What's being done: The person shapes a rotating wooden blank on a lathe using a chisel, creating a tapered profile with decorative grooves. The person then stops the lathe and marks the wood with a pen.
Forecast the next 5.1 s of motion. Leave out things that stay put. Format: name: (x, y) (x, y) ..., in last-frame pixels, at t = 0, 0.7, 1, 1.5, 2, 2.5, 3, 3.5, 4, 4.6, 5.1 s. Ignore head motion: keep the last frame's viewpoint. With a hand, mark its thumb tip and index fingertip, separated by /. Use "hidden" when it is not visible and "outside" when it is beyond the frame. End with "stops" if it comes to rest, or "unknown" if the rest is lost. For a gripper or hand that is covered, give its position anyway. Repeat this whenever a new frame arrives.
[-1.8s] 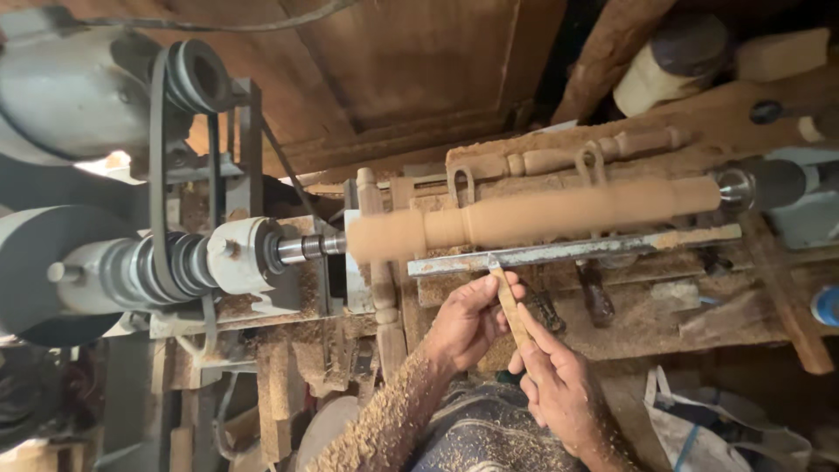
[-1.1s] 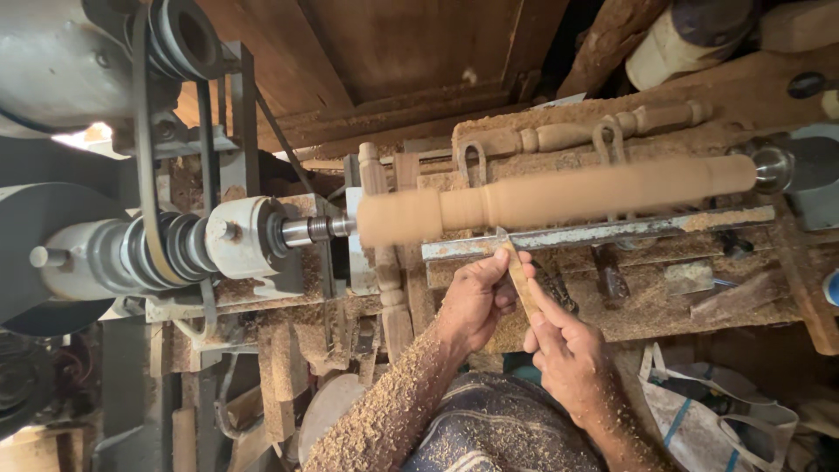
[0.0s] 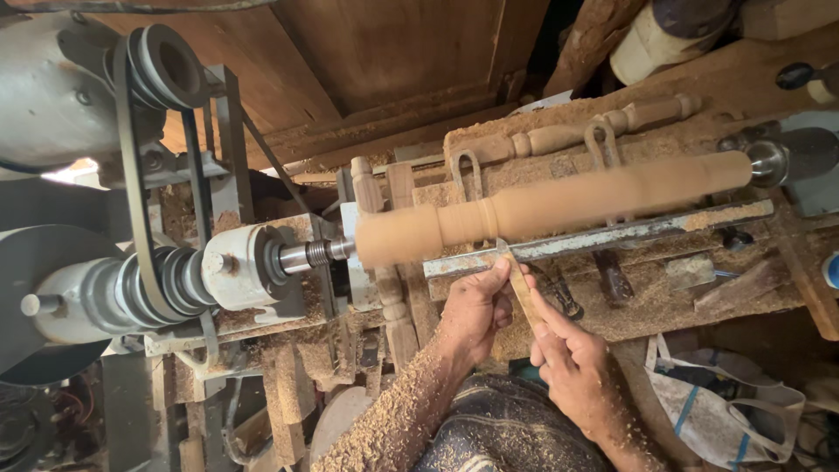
left hand: (501, 260)/(523, 275) (498, 257)/(521, 275) (503, 260)/(522, 280) (510, 262)/(532, 279) (515, 260)/(537, 273) (518, 260)/(540, 272) (502, 259)/(525, 271) (504, 261)/(525, 276) (512, 256)/(533, 275) (488, 260)/(510, 270) (509, 256)/(528, 278)
right hand: (535, 328)/(530, 285) (540, 327)/(528, 280) (535, 336)/(530, 289) (541, 335)/(538, 289) (548, 333)/(544, 295) (540, 334)/(542, 293) (542, 328)/(535, 287) (533, 335)/(534, 290) (541, 333)/(539, 287) (524, 327)/(521, 278) (530, 333)/(535, 286)

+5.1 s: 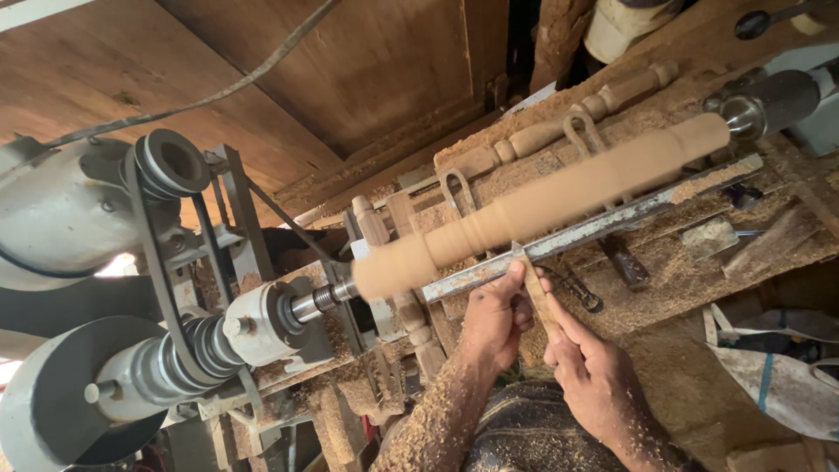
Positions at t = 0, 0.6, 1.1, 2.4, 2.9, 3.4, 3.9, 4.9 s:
flat metal chisel: (536, 291) (525, 295) (521, 296) (552, 289) (557, 285) (547, 289) (554, 288) (530, 294)
left hand: (516, 262)/(541, 279) (496, 267)/(522, 276) (494, 268)/(519, 277) (527, 265)/(553, 270) (534, 258)/(560, 266) (518, 263)/(547, 271) (535, 259)/(560, 269) (502, 267)/(529, 274)
right hand: (552, 334)/(548, 287) (547, 332)/(530, 276) (542, 333)/(527, 283) (572, 331)/(565, 289) (579, 324)/(571, 290) (575, 326)/(561, 291) (571, 328)/(563, 293) (555, 333)/(539, 288)

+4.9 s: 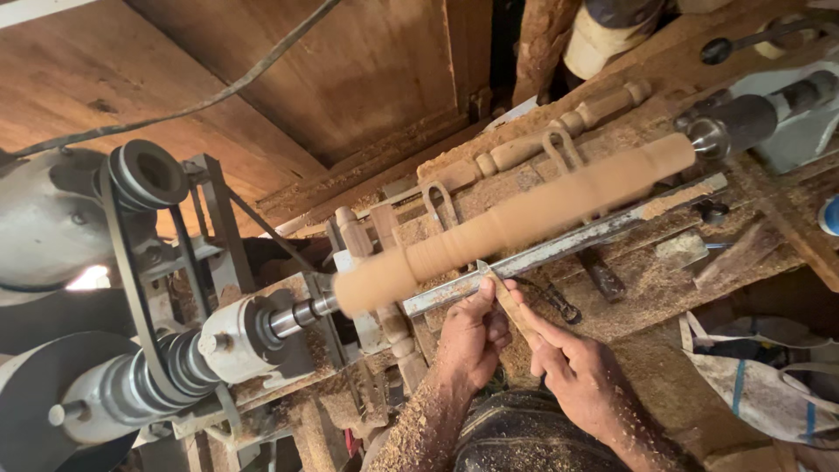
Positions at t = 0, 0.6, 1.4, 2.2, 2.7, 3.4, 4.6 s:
flat metal chisel: (511, 305) (544, 298) (543, 299) (539, 297) (546, 294) (516, 305) (539, 297)
left hand: (483, 279)/(511, 286) (524, 270)/(547, 278) (523, 270)/(546, 279) (513, 272)/(541, 278) (526, 267)/(551, 278) (491, 279)/(518, 286) (516, 266)/(541, 277)
right hand: (536, 345)/(520, 300) (561, 342)/(553, 302) (559, 343)/(551, 304) (567, 335)/(554, 298) (563, 337)/(556, 301) (545, 345)/(526, 295) (558, 337)/(549, 290)

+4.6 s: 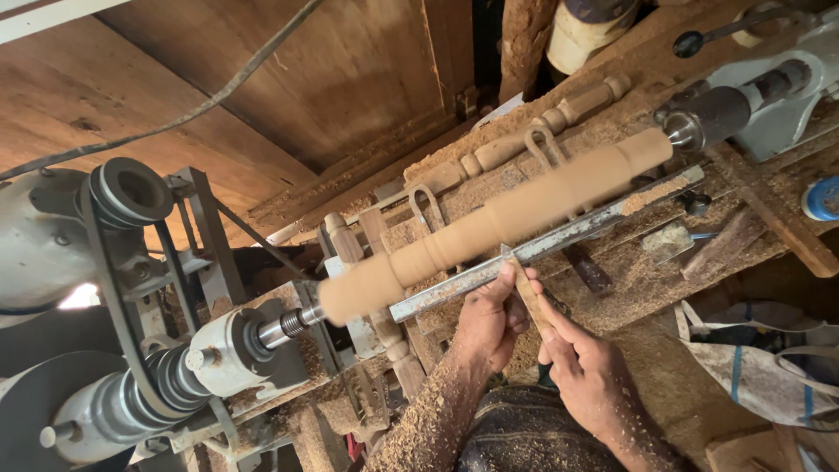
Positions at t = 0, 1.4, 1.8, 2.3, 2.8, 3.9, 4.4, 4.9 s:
flat metal chisel: (528, 295) (549, 293) (548, 287) (553, 286) (551, 286) (542, 289) (527, 297) (554, 291)
left hand: (505, 265)/(530, 275) (523, 265)/(548, 271) (518, 264)/(547, 269) (530, 259)/(557, 269) (524, 261)/(552, 267) (515, 262)/(543, 271) (496, 271)/(525, 278) (529, 264)/(557, 275)
right hand: (548, 334)/(538, 288) (572, 330)/(559, 297) (578, 325)/(560, 289) (574, 327)/(561, 292) (582, 325)/(568, 288) (570, 328)/(556, 290) (559, 333)/(541, 294) (579, 337)/(568, 296)

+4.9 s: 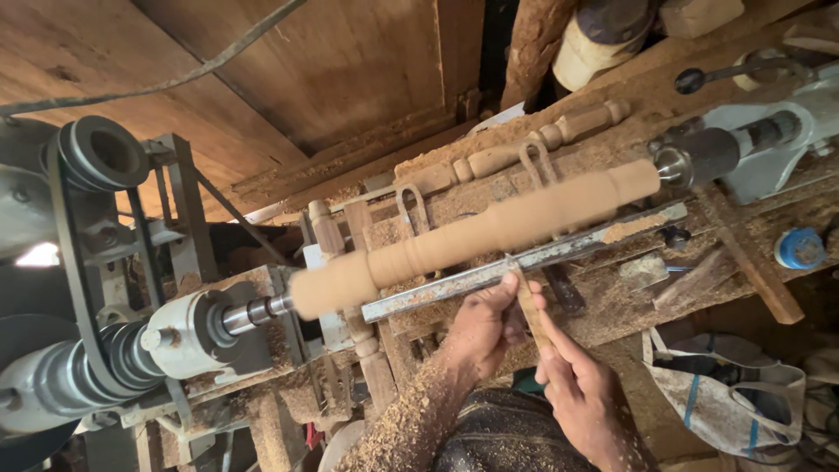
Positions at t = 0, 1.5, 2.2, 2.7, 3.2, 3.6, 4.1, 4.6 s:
flat metal chisel: (528, 305) (534, 301) (528, 298) (519, 302) (532, 297) (526, 298) (504, 304) (483, 313)
left hand: (507, 276)/(533, 290) (515, 269)/(540, 284) (505, 269)/(532, 281) (494, 273)/(522, 286) (514, 268)/(538, 283) (504, 269)/(532, 282) (480, 275)/(509, 287) (453, 284)/(483, 293)
right hand: (546, 354)/(541, 312) (545, 347)/(542, 307) (552, 344)/(543, 305) (542, 344)/(533, 306) (546, 346)/(540, 309) (546, 342)/(538, 304) (529, 352)/(518, 307) (505, 355)/(491, 309)

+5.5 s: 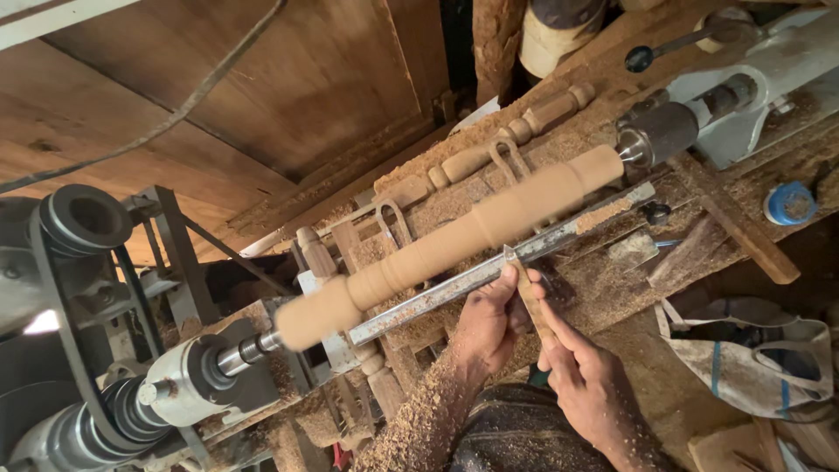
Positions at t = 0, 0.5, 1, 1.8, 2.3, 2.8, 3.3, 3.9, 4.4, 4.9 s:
flat metal chisel: (530, 296) (530, 292) (538, 292) (537, 290) (540, 291) (535, 291) (517, 300) (545, 294) (545, 288) (537, 290)
left hand: (508, 266)/(533, 276) (501, 266)/(530, 275) (515, 265)/(543, 276) (506, 265)/(537, 273) (517, 263)/(546, 275) (508, 264)/(538, 273) (485, 276)/(514, 282) (522, 263)/(548, 274) (517, 260)/(546, 270) (506, 264)/(538, 273)
right hand: (551, 344)/(544, 300) (559, 336)/(543, 293) (553, 338)/(546, 301) (565, 328)/(550, 292) (556, 334)/(552, 293) (564, 334)/(550, 292) (546, 338)/(530, 302) (561, 339)/(554, 297) (564, 329)/(558, 291) (566, 335)/(549, 290)

